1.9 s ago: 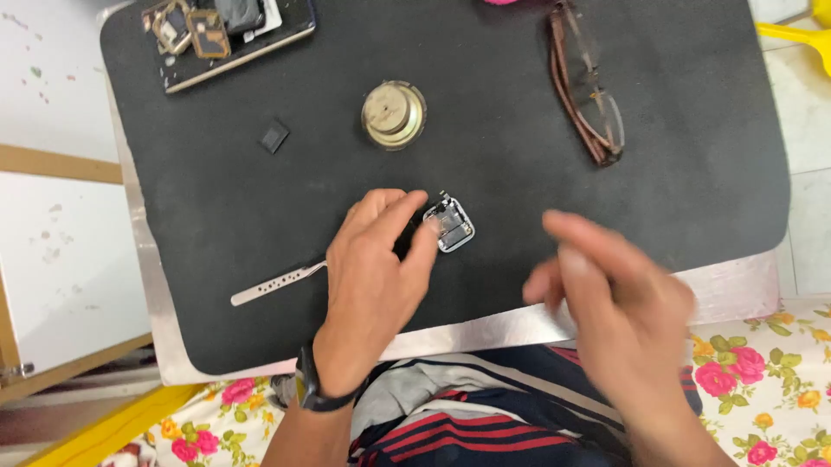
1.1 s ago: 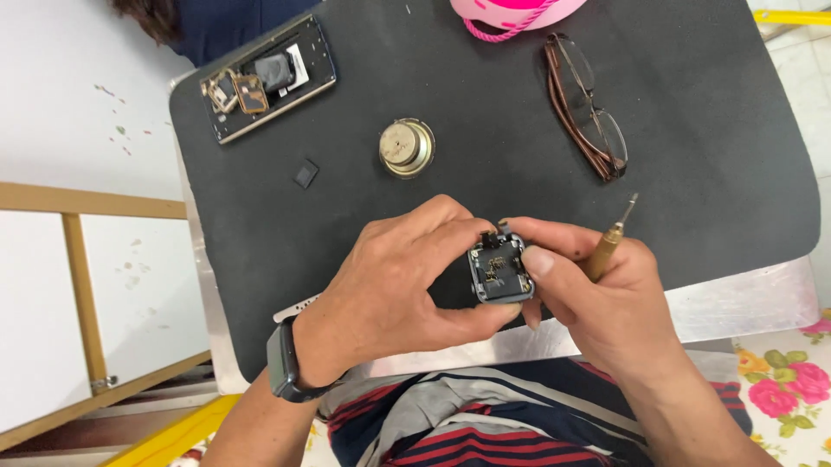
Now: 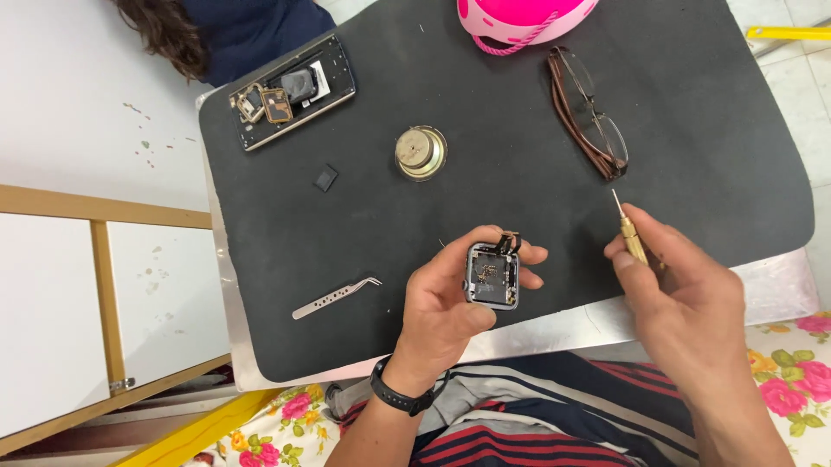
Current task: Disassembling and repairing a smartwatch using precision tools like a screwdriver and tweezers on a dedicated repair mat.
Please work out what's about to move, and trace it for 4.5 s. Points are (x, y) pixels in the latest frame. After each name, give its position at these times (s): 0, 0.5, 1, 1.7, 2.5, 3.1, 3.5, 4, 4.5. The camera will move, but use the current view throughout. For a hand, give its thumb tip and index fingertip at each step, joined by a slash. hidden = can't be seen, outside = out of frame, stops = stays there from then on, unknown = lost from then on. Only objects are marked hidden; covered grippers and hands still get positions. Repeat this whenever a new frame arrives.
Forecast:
opened smartwatch body: (492, 276) (489, 268) (503, 280) (517, 287) (510, 293) (506, 283) (507, 280) (499, 272) (491, 267)
gold precision screwdriver: (635, 244) (616, 247) (572, 238) (582, 240) (594, 246) (580, 243) (579, 243) (573, 244) (565, 243)
left hand: (496, 319)/(502, 233) (483, 288)/(500, 229) (498, 305)/(508, 236) (520, 330)/(518, 242) (497, 331)/(518, 255) (496, 312)/(519, 248) (489, 296)/(516, 241) (474, 274)/(510, 234) (462, 258)/(509, 235)
right hand: (622, 263)/(618, 218) (568, 258)/(561, 219) (532, 246)/(525, 250) (545, 251)/(536, 251) (553, 258)/(546, 265) (547, 252)/(538, 257) (549, 253)/(538, 254) (544, 252)/(534, 252) (537, 253)/(527, 255)

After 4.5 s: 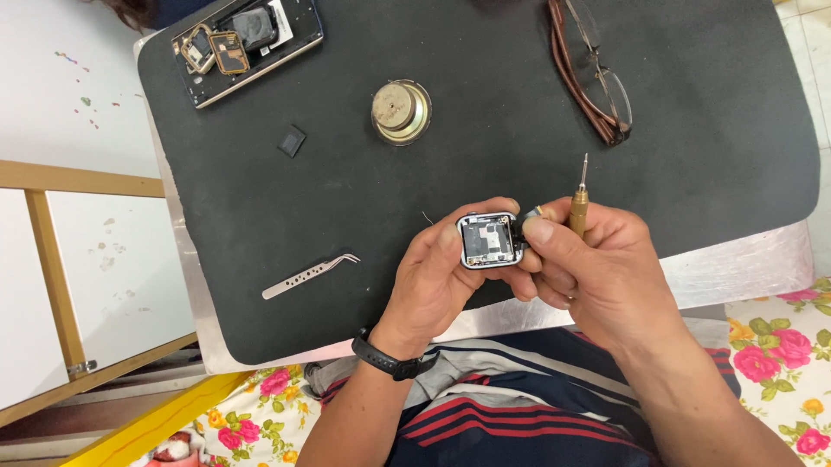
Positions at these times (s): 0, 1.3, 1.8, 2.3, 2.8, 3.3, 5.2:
opened smartwatch body: (490, 241) (486, 242) (466, 235) (459, 240) (456, 241) (465, 212) hidden
gold precision screwdriver: (578, 215) (604, 191) (605, 205) (615, 217) (637, 205) (664, 205) hidden
left hand: (458, 232)/(512, 204) (452, 236)/(513, 208) (423, 210)/(494, 205) (423, 214)/(492, 216) (424, 216)/(491, 214) (437, 222)/(460, 171) unknown
right hand: (544, 227)/(531, 228) (615, 203)/(590, 170) (632, 225)/(623, 196) (634, 209)/(664, 160) (614, 202)/(652, 156) (636, 194)/(698, 153) unknown

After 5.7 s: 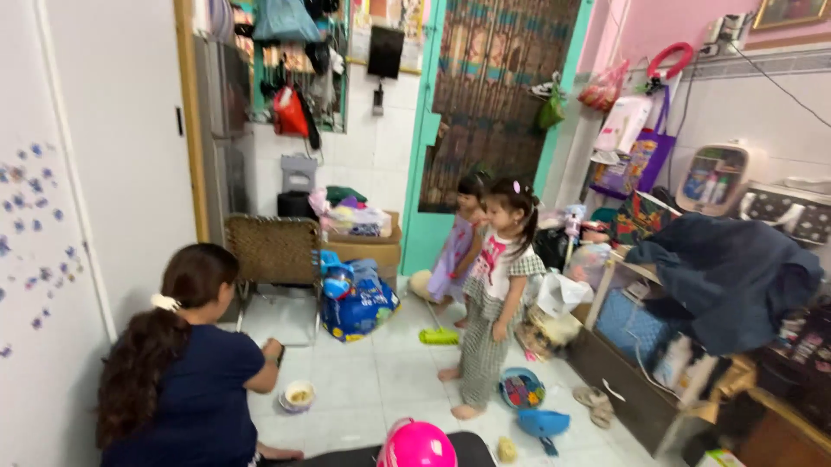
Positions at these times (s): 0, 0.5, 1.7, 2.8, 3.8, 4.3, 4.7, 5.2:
opened smartwatch body: hidden outside (537, 349) (544, 351) (549, 356) (548, 352) (546, 351) (543, 348)
gold precision screwdriver: hidden hidden (724, 384) (665, 369) (657, 373) (652, 381) (649, 384) (602, 388)

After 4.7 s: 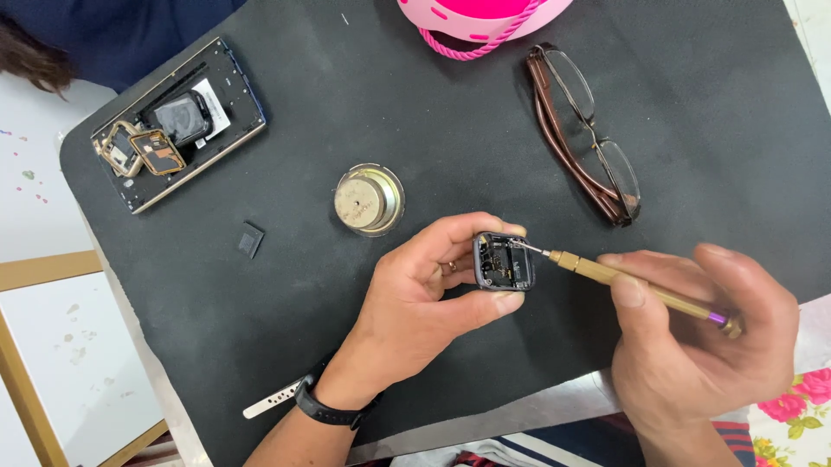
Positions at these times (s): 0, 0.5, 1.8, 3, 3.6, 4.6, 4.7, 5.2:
gold precision screwdriver: (626, 285) (572, 295) (585, 301) (601, 300) (604, 300) (646, 322) (653, 310) (628, 284)
right hand: (630, 277)/(717, 252) (572, 297)/(599, 308) (583, 305)/(600, 282) (585, 299)/(636, 277) (578, 295)/(639, 270) (634, 311)/(700, 289) (651, 297)/(736, 266) (629, 273)/(685, 228)

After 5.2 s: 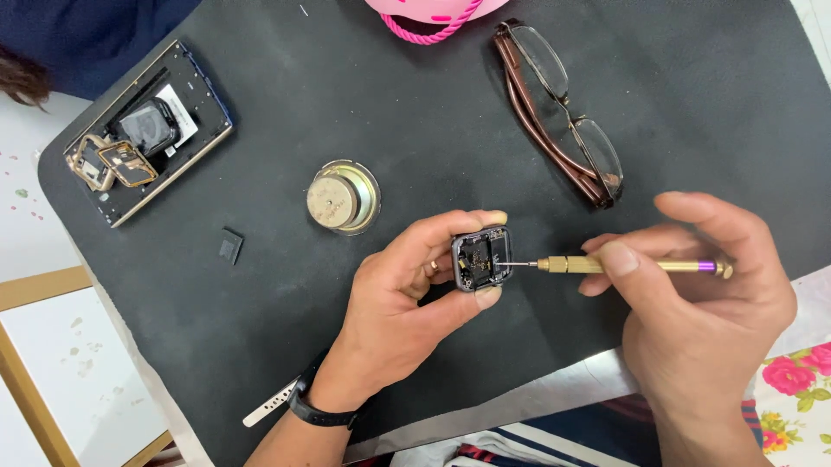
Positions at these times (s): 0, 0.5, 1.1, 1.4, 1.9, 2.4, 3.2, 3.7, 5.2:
gold precision screwdriver: (615, 265) (613, 274) (616, 273) (618, 274) (632, 283) (624, 289) (620, 284) (630, 284) (590, 293)
right hand: (616, 253)/(672, 200) (611, 261)/(675, 215) (613, 259)/(665, 200) (616, 259)/(671, 200) (623, 266)/(696, 212) (608, 277)/(687, 218) (602, 272)/(674, 215) (619, 266)/(696, 212) (576, 284)/(640, 229)

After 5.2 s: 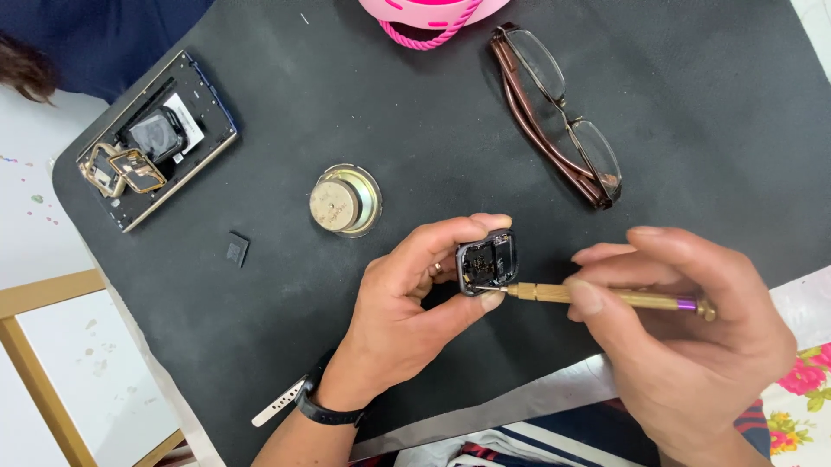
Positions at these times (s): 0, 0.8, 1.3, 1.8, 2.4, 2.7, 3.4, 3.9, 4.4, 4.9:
opened smartwatch body: (487, 262) (473, 265) (471, 265) (477, 269) (483, 267) (481, 267) (483, 272) (480, 279) (469, 283) (454, 270)
gold precision screwdriver: (597, 297) (606, 277) (598, 278) (589, 278) (588, 274) (588, 278) (588, 289) (569, 295) (596, 289) (606, 244)
left hand: (490, 307)/(485, 235) (476, 310)/(472, 226) (478, 315)/(472, 229) (480, 316)/(474, 229) (485, 315)/(479, 228) (486, 317)/(477, 229) (480, 320)/(480, 227) (455, 288)/(476, 212) (437, 270)/(474, 229) (438, 284)/(450, 244)
right hand: (584, 288)/(650, 232) (597, 269)/(679, 227) (585, 270)/(669, 227) (572, 270)/(652, 222) (576, 266)/(653, 220) (573, 272)/(659, 231) (569, 283)/(656, 241) (559, 289)/(636, 245) (593, 277)/(677, 232) (643, 214)/(666, 154)

